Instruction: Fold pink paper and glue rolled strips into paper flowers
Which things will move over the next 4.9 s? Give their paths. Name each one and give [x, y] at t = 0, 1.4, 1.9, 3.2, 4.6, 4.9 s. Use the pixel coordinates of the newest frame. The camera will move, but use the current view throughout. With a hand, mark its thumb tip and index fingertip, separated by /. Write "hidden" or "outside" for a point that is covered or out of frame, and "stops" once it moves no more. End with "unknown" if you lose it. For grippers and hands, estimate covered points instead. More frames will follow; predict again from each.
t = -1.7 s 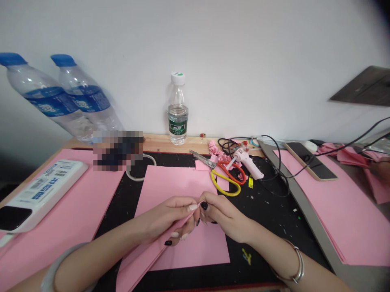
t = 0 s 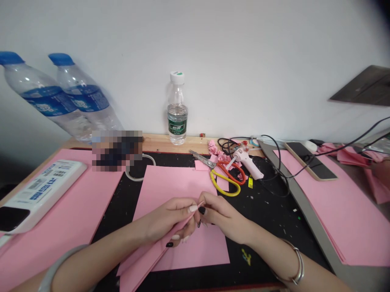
folded pink paper: [157, 247] [155, 245] [155, 243] [169, 225] [172, 217] [186, 182]
left hand: [200, 206]/[194, 224] [202, 208]/[198, 225] [202, 208]/[199, 223] [198, 203]/[195, 217] [194, 210]/[207, 216] [169, 172]/[186, 178]
right hand: [200, 211]/[201, 216] [200, 203]/[208, 216] [195, 203]/[203, 218] [210, 186]/[217, 199] [208, 197]/[218, 207] [217, 182]/[220, 189]

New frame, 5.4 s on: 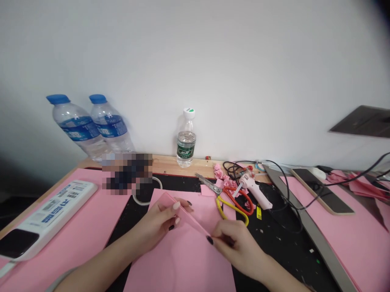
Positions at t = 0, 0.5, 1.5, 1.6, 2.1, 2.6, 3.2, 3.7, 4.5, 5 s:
folded pink paper: [186, 217] [171, 197] [202, 221] [203, 222] [205, 224] [204, 212] [210, 226] [209, 215] [214, 219] [216, 214]
left hand: [182, 202]/[186, 207] [164, 186]/[177, 207] [209, 229]/[202, 217] [209, 228]/[202, 218] [214, 231]/[206, 221] [202, 216]/[196, 211] [209, 225]/[196, 228] [200, 213]/[198, 211] [201, 215]/[198, 214] [197, 210]/[196, 211]
right hand: [213, 237]/[217, 249] [219, 224]/[220, 244] [221, 222]/[214, 232] [221, 222]/[213, 233] [210, 225]/[219, 235] [212, 244]/[216, 209] [207, 230]/[205, 225] [212, 221]/[210, 214] [212, 219]/[212, 220] [214, 214]/[215, 213]

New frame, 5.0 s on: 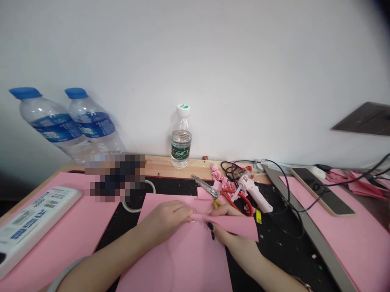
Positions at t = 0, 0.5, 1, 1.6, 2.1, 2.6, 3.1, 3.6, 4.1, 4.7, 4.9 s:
folded pink paper: [213, 221] [213, 220] [210, 229] [209, 229] [204, 225] [203, 224] [196, 202] [191, 199] [192, 198] [194, 202] [194, 203]
pink hot glue gun: [250, 187] [250, 187] [250, 187] [250, 187] [250, 187] [250, 187] [249, 186] [268, 176] [240, 203] [234, 207] [232, 208]
left hand: [192, 218]/[192, 218] [192, 218]/[192, 219] [198, 225]/[198, 227] [200, 229]/[199, 231] [195, 219]/[199, 218] [198, 223]/[199, 219] [188, 200]/[186, 213] [187, 195]/[181, 214] [187, 198]/[181, 217] [186, 202]/[184, 221] [183, 206]/[183, 220]
right hand: [212, 222]/[212, 221] [211, 220]/[213, 221] [206, 235]/[208, 230] [204, 239]/[205, 228] [204, 243]/[208, 222] [206, 230]/[202, 220] [255, 192]/[258, 176] [259, 187]/[262, 193] [237, 211]/[233, 214] [228, 215]/[224, 217] [226, 215]/[223, 216]

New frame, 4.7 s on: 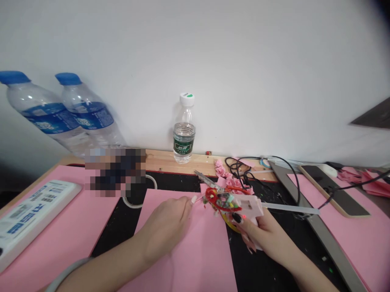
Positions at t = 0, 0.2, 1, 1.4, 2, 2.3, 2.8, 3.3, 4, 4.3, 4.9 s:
folded pink paper: [197, 200] [197, 200] [196, 200] [196, 200] [197, 202] [197, 202] [196, 196] [206, 211] [207, 220] [207, 220] [207, 216]
pink hot glue gun: [240, 206] [238, 206] [238, 206] [239, 205] [242, 205] [243, 205] [258, 181] [254, 180] [254, 184] stops
left hand: [189, 200]/[186, 219] [186, 203]/[186, 217] [186, 203]/[186, 215] [188, 201]/[186, 217] [189, 202]/[185, 215] [188, 203]/[186, 216] [186, 196]/[187, 213] [202, 213]/[202, 209] [204, 222]/[207, 216] [204, 222]/[208, 217] [203, 216]/[206, 209]
right hand: [234, 214]/[229, 215] [232, 214]/[228, 214] [231, 212]/[229, 221] [233, 213]/[239, 230] [234, 215]/[250, 240] [235, 215]/[251, 240] [256, 193]/[253, 182] [251, 201]/[246, 186] [224, 225]/[219, 219] [223, 224]/[217, 219] [227, 220]/[221, 214]

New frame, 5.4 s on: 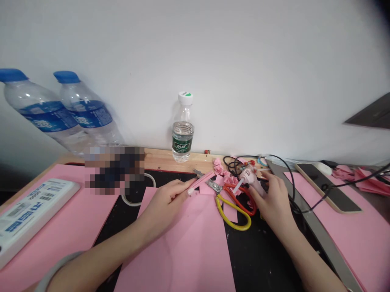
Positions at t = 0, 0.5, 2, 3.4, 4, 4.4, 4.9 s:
folded pink paper: [196, 184] [197, 189] [185, 187] [183, 187] [168, 172] [188, 182] [195, 191]
pink hot glue gun: [251, 179] [259, 180] [238, 201] [236, 203] [240, 197] [248, 196] [245, 198]
left hand: [192, 188]/[199, 181] [197, 193]/[202, 192] [195, 192]/[195, 193] [195, 198]/[195, 198] [180, 178]/[179, 175] [185, 184]/[189, 196] [196, 197]/[196, 207]
right hand: [251, 185]/[259, 171] [258, 188]/[259, 181] [235, 214]/[236, 220] [231, 216]/[234, 224] [233, 207]/[235, 217] [241, 206]/[240, 211] [238, 209]/[236, 216]

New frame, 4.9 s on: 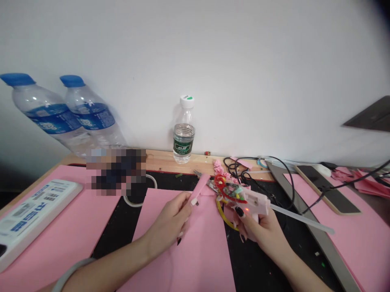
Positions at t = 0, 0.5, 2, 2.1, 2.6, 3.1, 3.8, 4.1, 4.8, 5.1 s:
folded pink paper: [196, 192] [197, 194] [196, 195] [196, 195] [196, 194] [196, 194] [205, 218] [206, 224] stops
pink hot glue gun: [245, 199] [243, 198] [240, 199] [239, 200] [236, 206] [256, 178] [252, 181] stops
left hand: [196, 198]/[197, 208] [197, 200]/[198, 210] [194, 199]/[200, 208] [195, 199]/[198, 209] [195, 198]/[199, 205] [196, 194]/[200, 204] [204, 215]/[203, 234] unknown
right hand: [238, 210]/[236, 217] [236, 208]/[236, 219] [235, 208]/[235, 222] [233, 209]/[231, 216] [232, 216]/[232, 226] [254, 189]/[254, 175] [226, 220]/[225, 209] [222, 222]/[221, 223] [221, 229]/[215, 229] [221, 226]/[218, 229]

